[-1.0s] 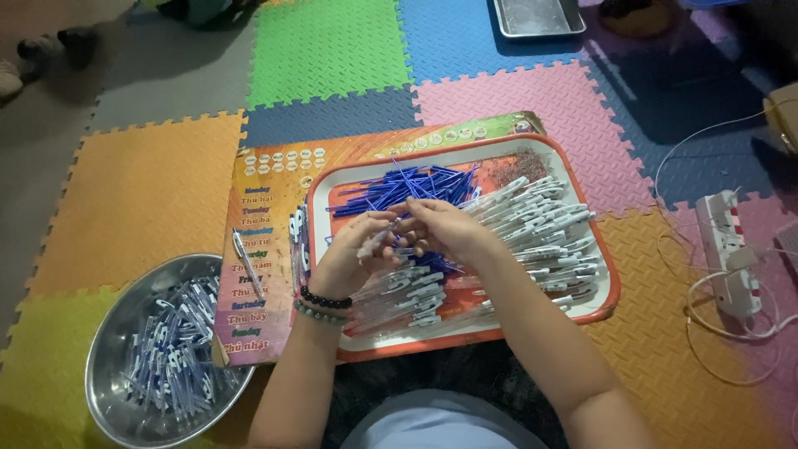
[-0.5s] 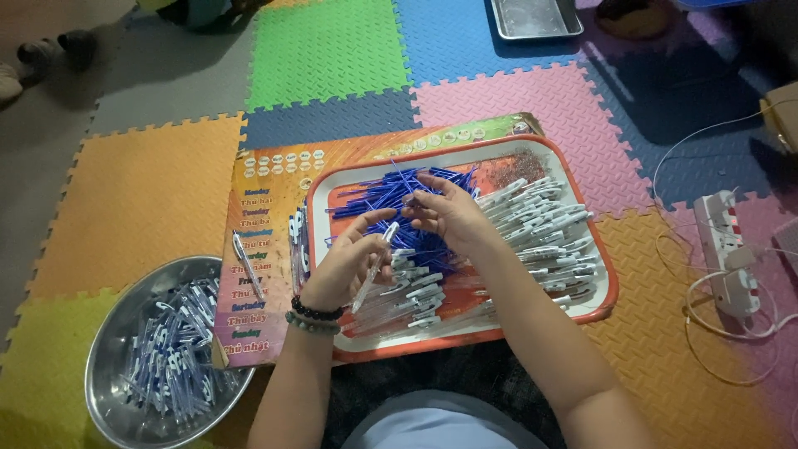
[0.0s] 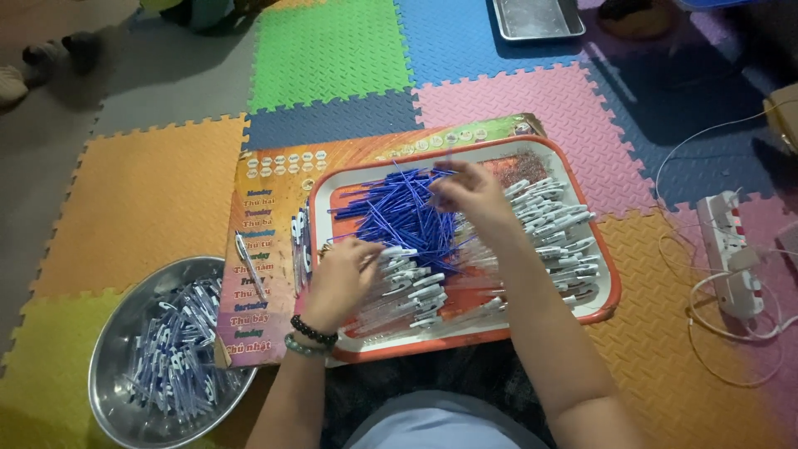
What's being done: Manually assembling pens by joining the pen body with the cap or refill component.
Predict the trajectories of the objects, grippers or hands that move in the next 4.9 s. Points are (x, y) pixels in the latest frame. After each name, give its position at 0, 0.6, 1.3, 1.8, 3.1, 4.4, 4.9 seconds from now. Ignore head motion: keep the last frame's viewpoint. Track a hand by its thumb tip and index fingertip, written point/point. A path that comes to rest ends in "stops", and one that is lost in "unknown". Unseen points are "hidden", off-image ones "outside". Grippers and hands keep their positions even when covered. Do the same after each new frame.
clear pen with white clip: (251, 267) (251, 267) (245, 259) (337, 221) (387, 224) (395, 243) (397, 249)
blue pen refill: hidden (548, 136) (543, 126) (513, 136) (416, 199) (430, 201) (435, 200)
left hand: (375, 263)/(386, 252) (342, 254)/(346, 239) (258, 255)/(243, 239) (335, 217)/(327, 196) (387, 225)/(384, 198) (398, 241)/(399, 213) (407, 246)/(405, 225)
right hand: (439, 186)/(439, 163) (535, 150)/(536, 148) (526, 137)/(533, 138) (493, 149)/(496, 148) (388, 213)/(402, 209) (400, 201)/(403, 206) (404, 202)/(413, 207)

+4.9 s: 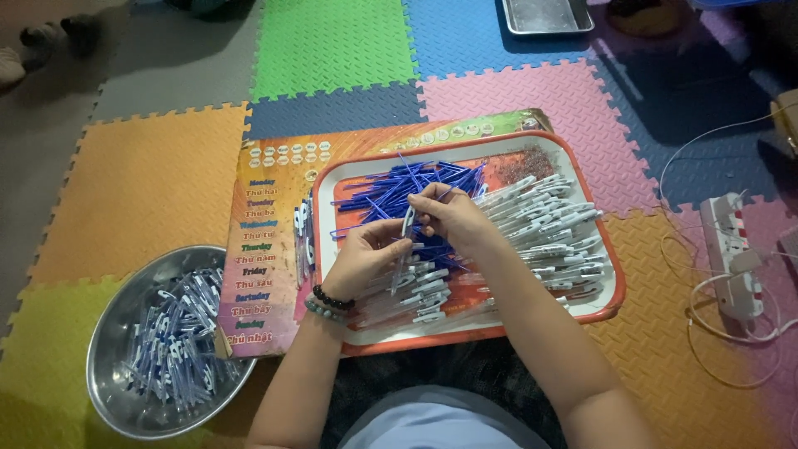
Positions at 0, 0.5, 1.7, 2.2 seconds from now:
clear pen with white clip: (403, 246) (398, 253) (378, 254) (371, 254)
blue pen refill: (441, 197) (475, 174) hidden (420, 200)
left hand: (413, 243)/(411, 222) (407, 245)/(408, 225) (392, 238)/(393, 200) (383, 238)/(397, 208)
right hand: (410, 198)/(418, 204) (441, 165)/(433, 168) (400, 216)/(396, 218) (436, 175)/(436, 177)

